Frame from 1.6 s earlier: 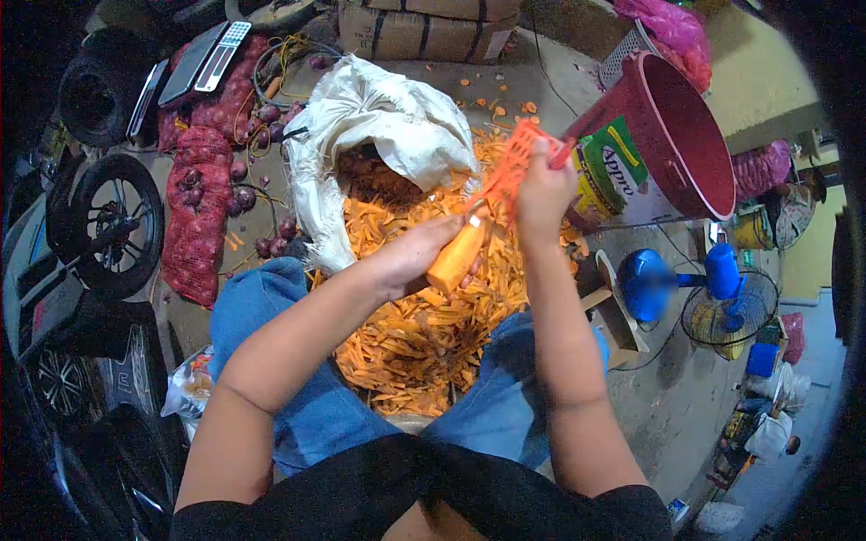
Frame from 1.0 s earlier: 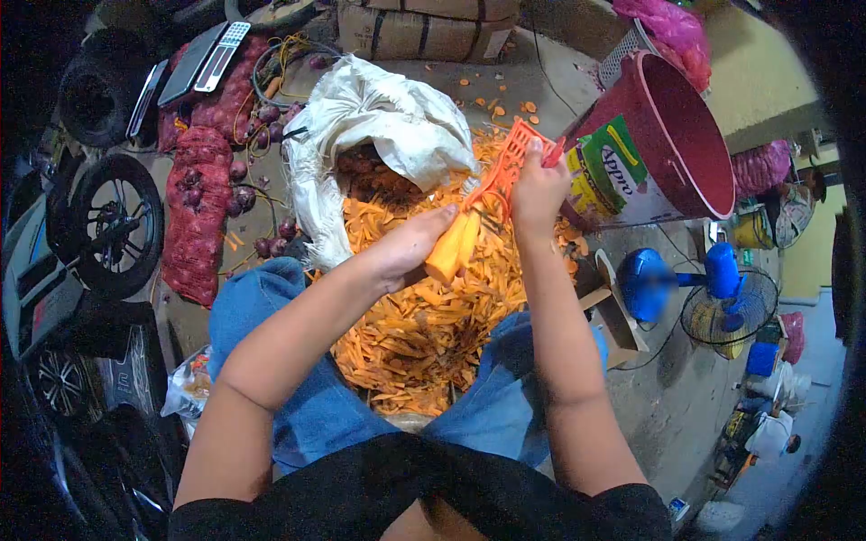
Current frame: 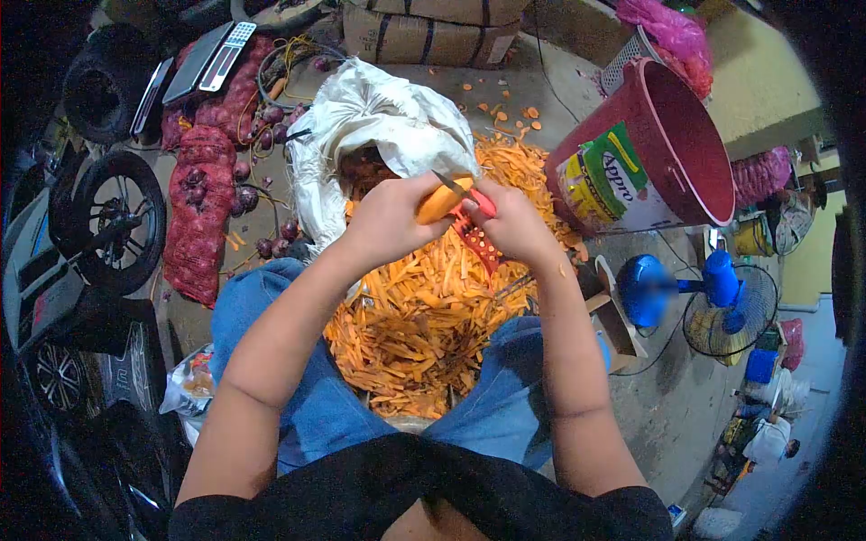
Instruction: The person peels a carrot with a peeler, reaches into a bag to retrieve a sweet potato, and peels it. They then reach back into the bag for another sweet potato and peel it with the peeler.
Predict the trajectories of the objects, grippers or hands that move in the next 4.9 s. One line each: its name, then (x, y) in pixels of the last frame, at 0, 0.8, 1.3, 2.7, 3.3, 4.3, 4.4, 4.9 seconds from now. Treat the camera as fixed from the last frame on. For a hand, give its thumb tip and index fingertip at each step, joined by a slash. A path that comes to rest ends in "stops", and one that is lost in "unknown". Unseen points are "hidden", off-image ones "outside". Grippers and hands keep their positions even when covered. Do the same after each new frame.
small peeled carrot: (442, 200) (444, 195) (438, 181) (429, 218) (690, 122) hidden hidden hidden
orange plastic peeler: (480, 246) (468, 233) (467, 243) (467, 247) (665, 203) (533, 193) (531, 196) (524, 198)
red-handled knife: (470, 195) (492, 163) (464, 201) (494, 176) (698, 211) (559, 158) (555, 161) (547, 166)
left hand: (443, 222)/(442, 193) (438, 219)/(436, 181) (447, 211)/(444, 177) (410, 237)/(412, 208) (401, 170)/(393, 151) (357, 184)/(353, 187) (353, 177)/(347, 180) (363, 166)/(356, 155)
right hand: (476, 213)/(474, 203) (466, 174)/(460, 172) (479, 220)/(475, 199) (462, 200)/(446, 205) (696, 189)/(688, 171) (537, 157)/(535, 164) (533, 163)/(532, 170) (527, 169)/(525, 175)

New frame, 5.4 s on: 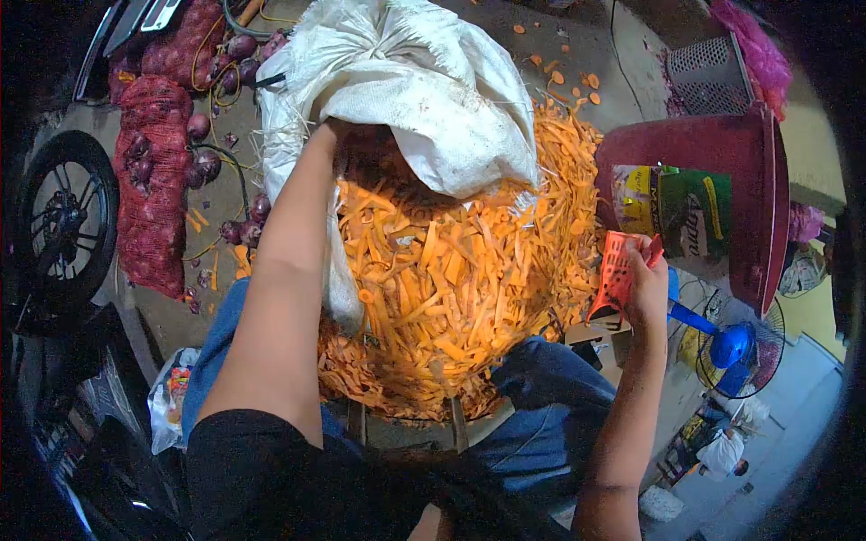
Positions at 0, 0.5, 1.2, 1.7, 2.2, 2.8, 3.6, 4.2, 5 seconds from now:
orange plastic peeler: (614, 277) (611, 289) (611, 281) (609, 270) (607, 277) (634, 346) (623, 386) (574, 411) (571, 403)
red-handled knife: (656, 249) (652, 262) (647, 252) (641, 241) (645, 246) (717, 300) (683, 348) (581, 376) (579, 369)
large thick sweet potato: hidden hidden hidden hidden (373, 154) (534, 331) (547, 403) (533, 397) (566, 437)
left hand: (369, 113)/(359, 91) (382, 148)/(370, 129) (369, 140)/(349, 124) (378, 118)/(369, 110) (368, 134)/(374, 134) (542, 278)/(588, 282) (590, 382)/(604, 341) (577, 378)/(581, 330) (611, 445)/(620, 359)
right hand: (629, 242)/(621, 246) (625, 258)/(620, 258) (623, 249)/(619, 255) (620, 236)/(613, 242) (620, 242)/(613, 244) (680, 300)/(659, 302) (660, 360)/(657, 339) (597, 387)/(606, 370) (591, 372)/(601, 359)

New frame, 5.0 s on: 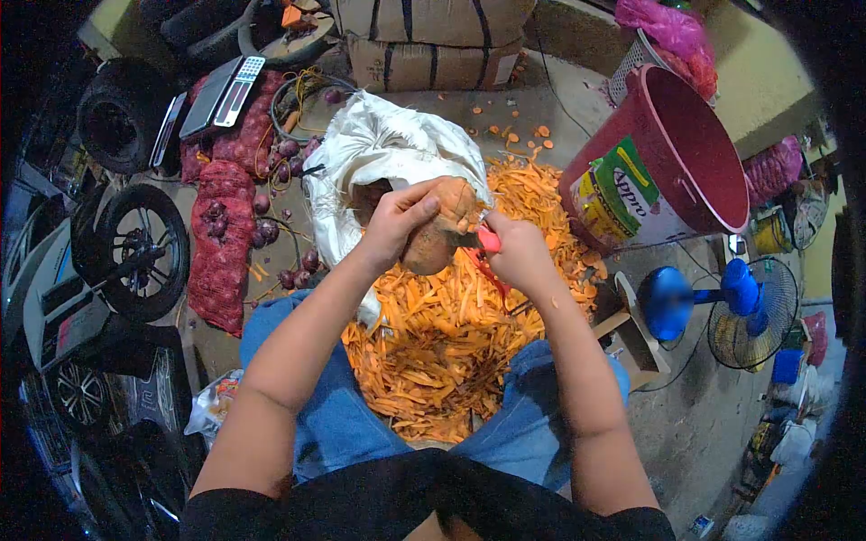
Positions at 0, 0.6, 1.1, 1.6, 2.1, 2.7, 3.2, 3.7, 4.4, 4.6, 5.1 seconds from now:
orange plastic peeler: (490, 273) (489, 266) (484, 261) (487, 295) (479, 318) (484, 318) (529, 215) (493, 223) (535, 194) (535, 193) (547, 194)
red-handled knife: (478, 239) (482, 227) (478, 227) (478, 240) (467, 262) (464, 275) (575, 186) (542, 188) (577, 179) (583, 177) (587, 184)
large thick sweet potato: (438, 227) (443, 235) (441, 233) (414, 240) (415, 249) (423, 246) (443, 230) (467, 253) (473, 286) (456, 259) (467, 282)
left hand: (436, 196)/(452, 187) (436, 197)/(458, 198) (437, 194)/(456, 192) (422, 196)/(450, 206) (433, 222)/(448, 219) (441, 229)/(456, 222) (435, 192)/(466, 204) (460, 213)/(487, 225) (472, 238)/(491, 252) (452, 220)/(476, 233) (473, 235)/(493, 254)
right hand: (488, 242)/(491, 231) (475, 239)/(490, 224) (491, 237)/(485, 225) (463, 266)/(477, 270) (445, 301)/(458, 298) (454, 313)/(458, 306) (543, 176)/(533, 186) (524, 185)/(518, 194) (558, 175)/(555, 185) (557, 170)/(550, 177) (566, 172)/(557, 183)

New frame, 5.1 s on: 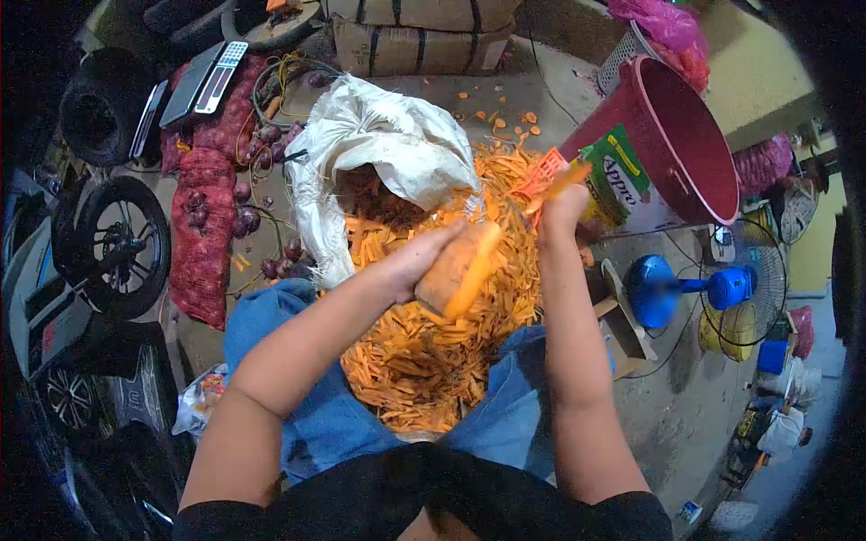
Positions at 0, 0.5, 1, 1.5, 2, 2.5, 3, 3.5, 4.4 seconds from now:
orange plastic peeler: (540, 180) (532, 179) (477, 206) (458, 217) (457, 216) (515, 180) (542, 179) (537, 178) (458, 220)
red-handled knife: (582, 172) (567, 171) (526, 180) (507, 183) (508, 187) (572, 165) (591, 168) (576, 167) (518, 189)
large thick sweet potato: (459, 270) (470, 288) (453, 263) (448, 257) (442, 252) (444, 244) (451, 262) (468, 288) (437, 247)
left hand: (465, 221)/(486, 242) (477, 237)/(493, 258) (453, 208)/(476, 222) (447, 203)/(472, 213) (445, 201)/(470, 211) (447, 202)/(472, 219) (464, 219)/(482, 241) (482, 243)/(497, 258) (439, 199)/(467, 208)
right hand: (561, 159)/(550, 169) (551, 165)/(547, 176) (508, 169)/(506, 175) (484, 178)/(476, 189) (496, 171)/(492, 185) (541, 154)/(534, 161) (567, 157)/(553, 167) (561, 156)/(555, 168) (485, 179)/(480, 186)

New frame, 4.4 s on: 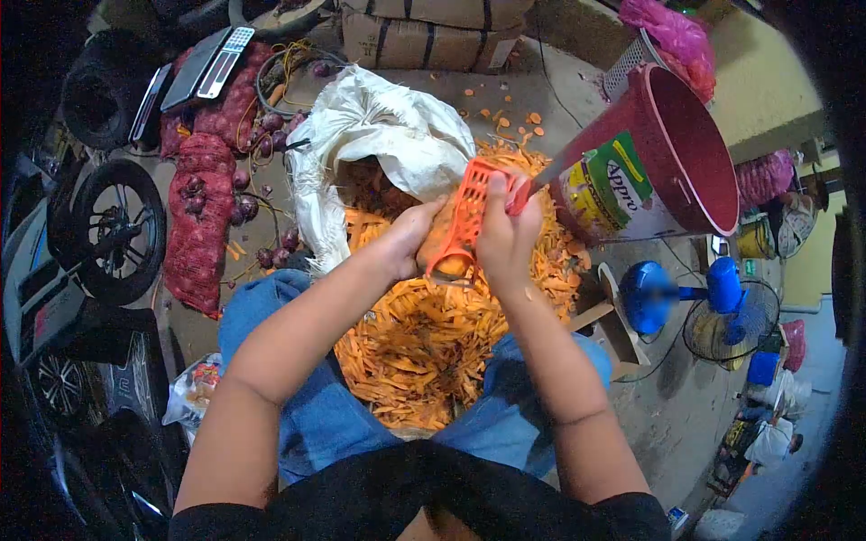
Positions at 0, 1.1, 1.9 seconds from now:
orange plastic peeler: (467, 216) (471, 210) (483, 202)
large thick sweet potato: (442, 243) (445, 253) (455, 264)
left hand: (446, 195)/(474, 206) (454, 206)/(479, 219) (462, 207)/(482, 226)
right hand: (497, 177)/(491, 183) (499, 170)/(497, 177) (517, 164)/(514, 171)

